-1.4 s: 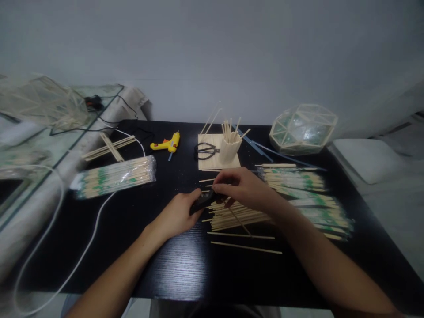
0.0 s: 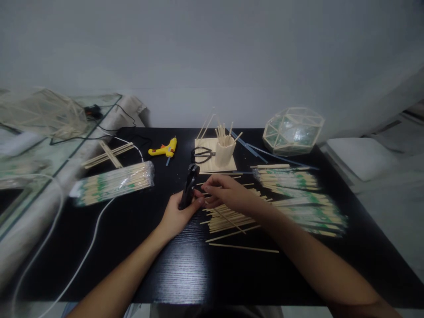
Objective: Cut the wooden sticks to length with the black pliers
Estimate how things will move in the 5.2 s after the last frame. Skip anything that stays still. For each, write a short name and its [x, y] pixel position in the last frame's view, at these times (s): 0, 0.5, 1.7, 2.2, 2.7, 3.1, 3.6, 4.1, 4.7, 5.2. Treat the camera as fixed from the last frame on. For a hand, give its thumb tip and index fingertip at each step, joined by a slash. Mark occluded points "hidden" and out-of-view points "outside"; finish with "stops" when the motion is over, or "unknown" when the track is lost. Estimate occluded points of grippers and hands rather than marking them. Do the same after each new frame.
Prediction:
black pliers: [189, 185] [168, 175] [167, 172] [169, 173] [170, 172] [164, 172] [172, 174] [194, 186] [199, 191] [198, 190]
thin wooden stick: [222, 214] [206, 195] [213, 193] [213, 193] [214, 192] [229, 176] [223, 178] [219, 186] stops
left hand: [205, 198]/[201, 200] [189, 184]/[184, 191] [187, 182]/[185, 185] [188, 183]/[184, 186] [188, 184]/[185, 187] [185, 181]/[182, 185] [189, 185]/[186, 187] [196, 195]/[197, 190] [199, 199]/[198, 198] [199, 198]/[199, 195]
right hand: [203, 187]/[206, 190] [279, 143]/[281, 144] [224, 180]/[221, 183] [219, 190]/[218, 191] [223, 190]/[219, 191] [225, 171]/[225, 173] [222, 167]/[220, 171] [210, 185]/[203, 185] [209, 186]/[209, 184] [208, 187]/[207, 186]

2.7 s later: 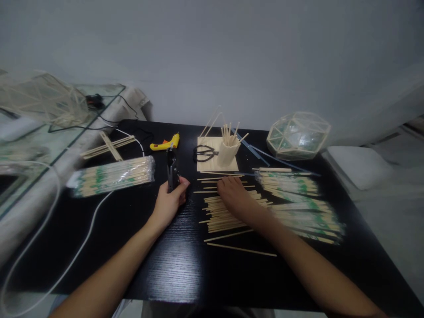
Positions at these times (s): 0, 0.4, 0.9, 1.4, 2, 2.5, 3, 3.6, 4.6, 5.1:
black pliers: [172, 169] [166, 168] [174, 170] [195, 184] [200, 189] stops
thin wooden stick: [214, 192] [232, 177] [227, 179] [222, 186] stops
left hand: [190, 182]/[186, 184] [187, 179]/[184, 182] [191, 183]/[187, 185] [198, 193]/[198, 189] [199, 197]/[199, 197] [200, 197]/[200, 194] [201, 197]/[200, 194] [199, 198]/[198, 200] [199, 197]/[197, 199] [199, 197]/[194, 201]
right hand: [224, 190]/[219, 191] [229, 171]/[229, 173] [228, 167]/[224, 171] [213, 184]/[206, 183] [212, 186]/[212, 183] [210, 186]/[209, 185] [211, 186]/[209, 186] [210, 186]/[210, 188] [211, 188]/[210, 193] [211, 188]/[212, 196]

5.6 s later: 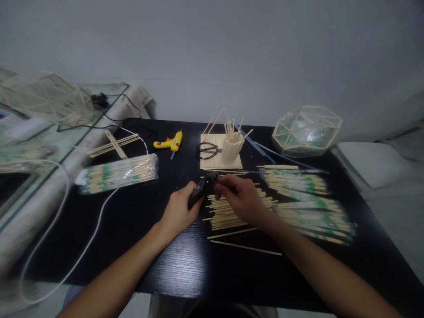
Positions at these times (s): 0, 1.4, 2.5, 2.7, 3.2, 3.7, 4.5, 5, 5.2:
thin wooden stick: [223, 184] [223, 185] [223, 189] [223, 189] [225, 189] [225, 190] [226, 192] [224, 186] [224, 187]
right hand: [215, 186]/[215, 193] [213, 186]/[221, 203] [214, 189]/[222, 203] [214, 190]/[221, 202] [214, 190]/[225, 203] [214, 191]/[224, 204] [215, 192]/[223, 204] [212, 188]/[217, 196] [214, 188]/[214, 193]

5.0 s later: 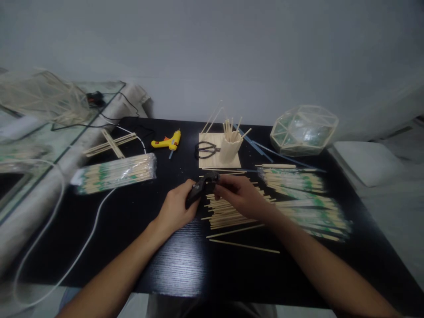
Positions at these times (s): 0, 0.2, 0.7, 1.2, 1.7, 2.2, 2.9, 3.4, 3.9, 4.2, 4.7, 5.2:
black pliers: [201, 186] [200, 187] [200, 187] [201, 187] [194, 179] [186, 173] [169, 166] [173, 168] [171, 167] [172, 167] [172, 167] [182, 171]
thin wooden stick: [223, 185] [222, 186] [222, 186] [222, 186] [220, 188] [221, 178] [199, 181] [213, 181] [219, 180] [220, 179] [221, 174] [217, 177]
left hand: [198, 194]/[197, 196] [198, 194]/[199, 192] [200, 195]/[202, 190] [199, 195]/[197, 197] [197, 188]/[193, 193] [198, 184]/[196, 189] [191, 178]/[188, 179] [195, 182]/[191, 179] [191, 180]/[189, 178] [191, 181]/[189, 178] [192, 181]/[189, 178] [197, 184]/[196, 180]
right hand: [211, 187]/[215, 196] [213, 187]/[213, 192] [214, 187]/[220, 200] [214, 186]/[221, 200] [211, 185]/[212, 191] [218, 179]/[212, 175] [221, 184]/[224, 183] [224, 183]/[224, 187] [230, 177]/[230, 180] [231, 178]/[231, 181] [234, 175]/[232, 180] [215, 182]/[221, 186]

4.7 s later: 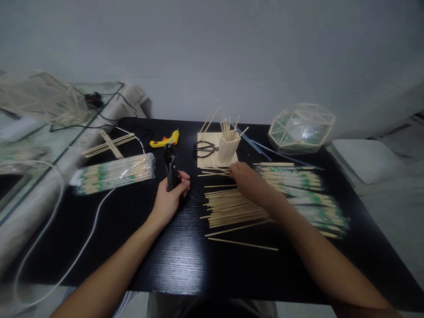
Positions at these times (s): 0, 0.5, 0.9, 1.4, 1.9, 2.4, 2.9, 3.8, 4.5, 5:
black pliers: [171, 167] [181, 171] [178, 177] [184, 178] [176, 183] [176, 190] [176, 192] [155, 170] [176, 182] [176, 183]
thin wooden stick: [219, 173] [215, 176] [197, 195] [201, 197] [195, 193] [193, 189] stops
long wooden stick: [224, 170] [224, 170] [207, 199] [203, 194] [196, 187] [193, 186] [194, 185] [193, 184] stops
left hand: [190, 180]/[188, 178] [196, 183]/[195, 180] [195, 188]/[198, 184] [199, 188]/[197, 194] [196, 191]/[193, 189] [193, 192]/[192, 188] [193, 192]/[191, 190] [161, 183]/[162, 171] [154, 192]/[167, 169] [150, 191]/[160, 178]
right hand: [233, 174]/[230, 178] [213, 181]/[219, 185] [201, 205]/[204, 208] [200, 199]/[204, 207] [193, 201]/[195, 207] [195, 200]/[197, 207] [193, 199]/[193, 204] [190, 199]/[187, 199] [189, 199]/[189, 202] [188, 199]/[189, 202]

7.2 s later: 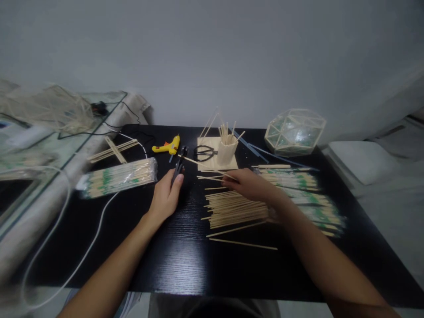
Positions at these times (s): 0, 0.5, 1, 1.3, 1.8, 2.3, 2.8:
black pliers: [179, 165] [185, 173] [194, 179] [197, 181] [197, 185] [197, 184] [202, 194]
long wooden stick: [210, 169] [218, 183] [217, 188] [218, 188] [215, 192] [217, 196] [230, 215]
left hand: [181, 176]/[185, 173] [186, 182]/[188, 183] [191, 187]/[191, 188] [194, 191]/[194, 188] [193, 195]/[194, 187] [193, 192]/[191, 197] [201, 197]/[195, 205]
right hand: [224, 183]/[228, 190] [227, 180]/[225, 182] [207, 182]/[204, 183] [208, 182]/[203, 185] [206, 185]/[215, 200] [206, 184]/[206, 195] [211, 185]/[212, 186]

